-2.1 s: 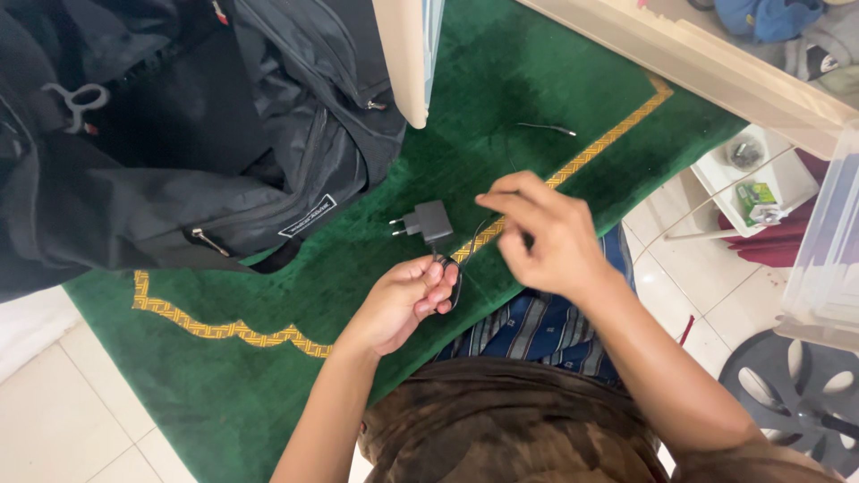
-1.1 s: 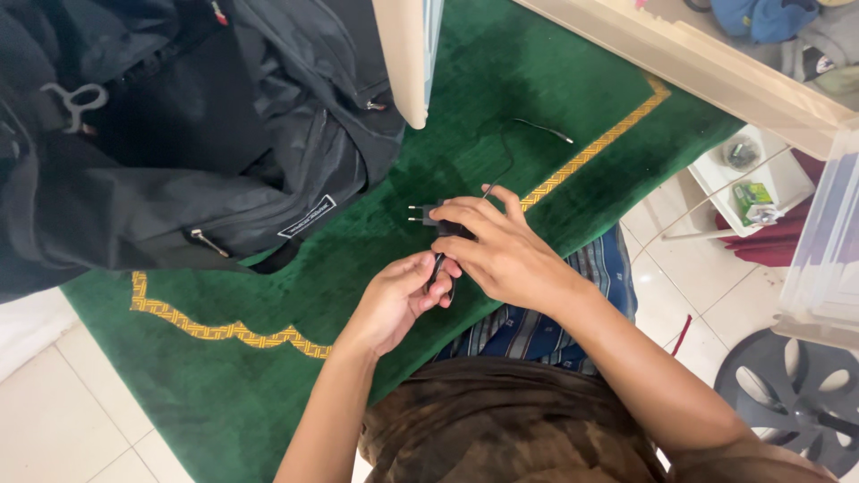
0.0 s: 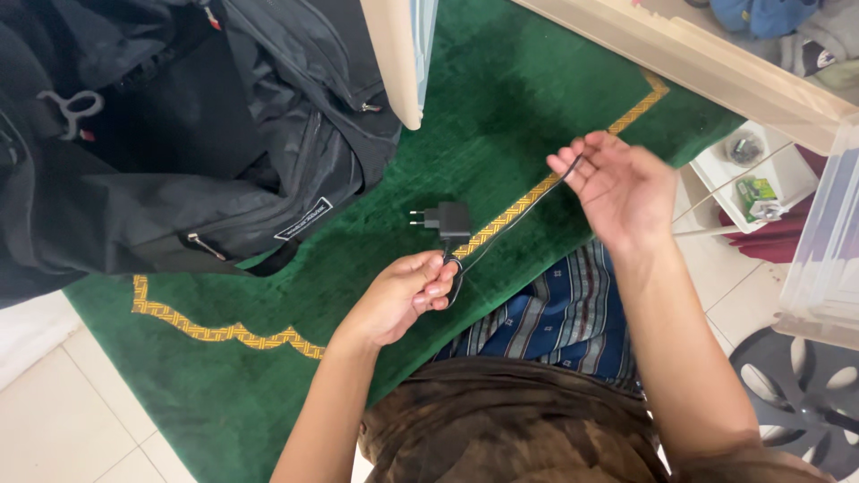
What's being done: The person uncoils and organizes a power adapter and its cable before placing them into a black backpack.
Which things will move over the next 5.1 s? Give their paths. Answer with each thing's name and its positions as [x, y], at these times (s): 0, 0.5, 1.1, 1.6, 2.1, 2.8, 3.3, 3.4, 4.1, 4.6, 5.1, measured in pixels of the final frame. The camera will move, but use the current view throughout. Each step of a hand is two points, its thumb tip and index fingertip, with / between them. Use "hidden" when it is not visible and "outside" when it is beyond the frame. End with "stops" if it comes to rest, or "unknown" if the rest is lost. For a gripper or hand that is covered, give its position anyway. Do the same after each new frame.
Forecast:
left hand: [441, 255]/[443, 279] [436, 253]/[439, 279] [438, 250]/[445, 276] [437, 252]/[454, 271] [436, 249]/[461, 267] [437, 257]/[463, 279] [436, 248]/[449, 275] [436, 250]/[447, 275] [440, 254]/[451, 282] [436, 252]/[458, 279] [440, 258]/[453, 285]
right hand: [612, 152]/[596, 139] [547, 227]/[522, 179] [502, 244]/[490, 238] [476, 267]/[461, 257] [467, 265]/[461, 260] [482, 261]/[476, 248] [494, 293]/[481, 269] [471, 314]/[459, 285] [451, 238]/[460, 221] [483, 214]/[485, 157] [485, 268]/[456, 252]

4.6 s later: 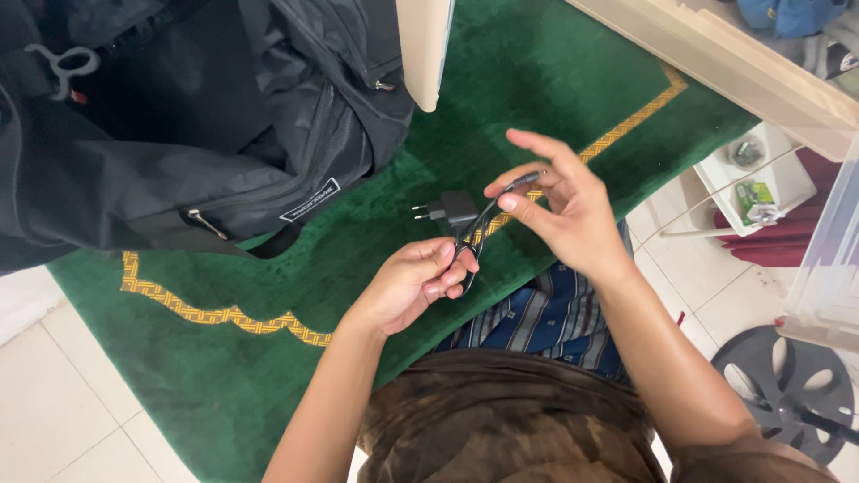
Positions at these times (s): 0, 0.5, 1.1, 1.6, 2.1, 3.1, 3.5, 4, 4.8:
black power adapter with cable: [459, 216] [462, 217] [449, 231] [464, 221] [456, 226] [467, 227] [470, 231] [451, 220] [453, 222]
left hand: [451, 240]/[471, 268] [453, 245]/[465, 273] [436, 249]/[443, 269] [423, 228]/[425, 217] [388, 202]/[406, 198] [390, 206]/[409, 206] [395, 208]/[416, 212] [413, 192]/[434, 192] [419, 180]/[426, 159]
right hand: [505, 203]/[511, 143] [501, 258]/[475, 240] [451, 272]/[452, 256] [450, 234]/[451, 217] [447, 218]/[445, 211] [551, 120]/[542, 130] [537, 134]/[532, 121] [456, 218]/[446, 185] [453, 203]/[450, 195]

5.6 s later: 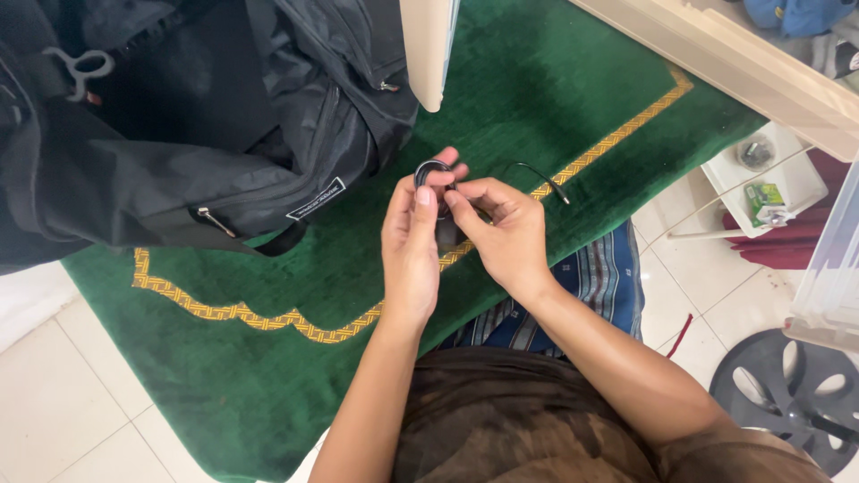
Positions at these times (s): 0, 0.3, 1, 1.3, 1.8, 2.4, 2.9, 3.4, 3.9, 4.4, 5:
black power adapter with cable: [444, 221] [447, 223] [447, 241] [431, 251] [433, 253] [446, 260] [452, 263] [453, 266] [453, 268] [429, 287] [422, 291]
left hand: [425, 186]/[451, 178] [424, 198]/[447, 172] [401, 188]/[431, 170] [393, 189]/[425, 177] [403, 190]/[436, 182] [428, 194]/[455, 199] [432, 195]/[465, 196] [431, 197]/[464, 197] [452, 203]/[472, 199] [443, 218]/[467, 221] [438, 231]/[453, 235]
right hand: [451, 200]/[446, 192] [456, 199]/[451, 192] [481, 220]/[466, 205] [550, 183]/[545, 173] [584, 188]/[569, 180] [495, 200]/[483, 198] [473, 207]/[461, 205] [475, 210]/[478, 182] [464, 209]/[459, 203] [600, 116]/[579, 120] [606, 96]/[595, 101]

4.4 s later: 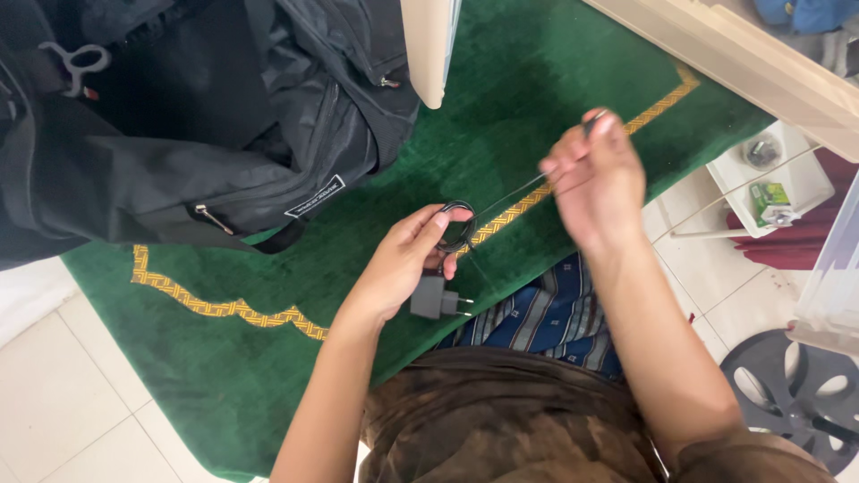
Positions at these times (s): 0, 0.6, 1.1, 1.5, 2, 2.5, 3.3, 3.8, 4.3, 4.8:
black power adapter with cable: [432, 284] [425, 288] [422, 284] [427, 282] [421, 270] [426, 262] [451, 258] [461, 250] [475, 234] [472, 223]
left hand: [448, 215]/[472, 218] [442, 228]/[457, 232] [450, 232]/[450, 212] [459, 246]/[456, 202] [437, 221]/[442, 199] [434, 218]/[436, 203] [461, 231]/[473, 228] [476, 229]/[484, 219] [477, 220]/[468, 205] [454, 202]/[444, 192]
right hand: [610, 114]/[588, 118] [616, 95]/[604, 99] [567, 149]/[563, 122] [504, 202]/[493, 202] [543, 197]/[508, 189] [542, 191]/[519, 176] [577, 145]/[584, 106] [530, 215]/[503, 213] [518, 210]/[498, 190] [500, 205]/[491, 185]

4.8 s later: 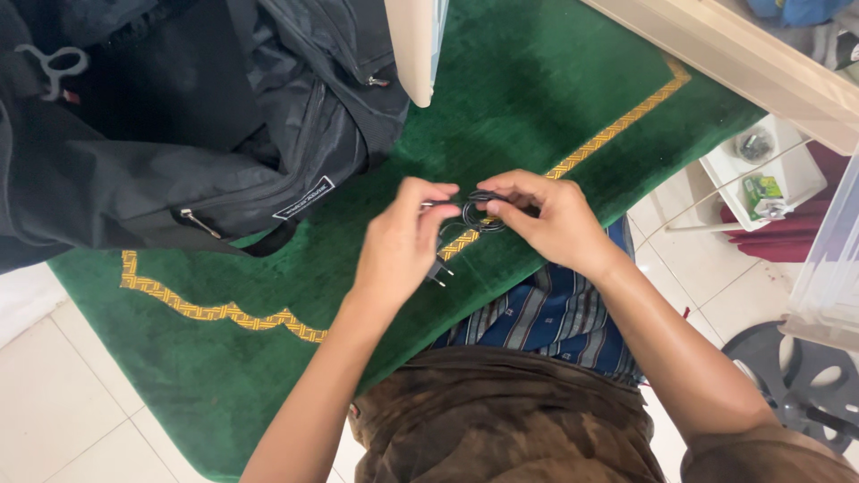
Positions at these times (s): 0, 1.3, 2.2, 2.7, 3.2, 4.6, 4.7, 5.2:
black power adapter with cable: [467, 225] [484, 222] [470, 222] [474, 217] [481, 211] [487, 208] stops
left hand: [448, 205]/[438, 195] [473, 249]/[466, 227] [470, 230]/[458, 197] [467, 225]/[455, 213] [469, 220]/[463, 196] [487, 211]/[484, 190] [482, 201]/[471, 209] [482, 205]/[475, 203]
right hand: [495, 208]/[486, 187] [503, 200]/[490, 185] [508, 185]/[498, 160] [505, 288]/[475, 277] [515, 213]/[544, 170] [503, 200]/[510, 179] [502, 200]/[511, 181] [508, 185]/[512, 171]

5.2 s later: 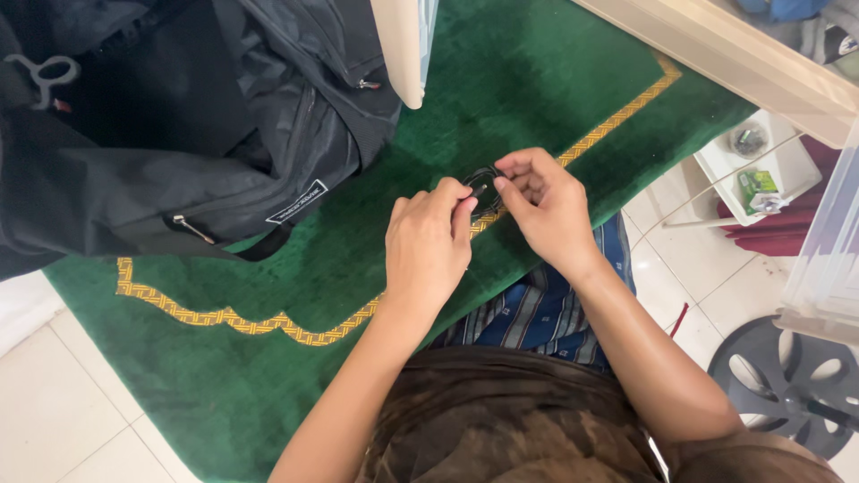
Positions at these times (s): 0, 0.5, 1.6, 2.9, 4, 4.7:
black power adapter with cable: [481, 201] [474, 203] [473, 202] [469, 225] [468, 231] [475, 224]
left hand: [470, 200]/[462, 199] [467, 189]/[461, 185] [482, 216]/[473, 192] [473, 198]/[477, 178] [470, 190]/[464, 175] [468, 184]/[451, 174]
right hand: [497, 180]/[500, 166] [499, 194]/[478, 168] [505, 176]/[508, 148] [506, 191]/[485, 184] [483, 184]/[491, 164] [483, 183]/[478, 167]

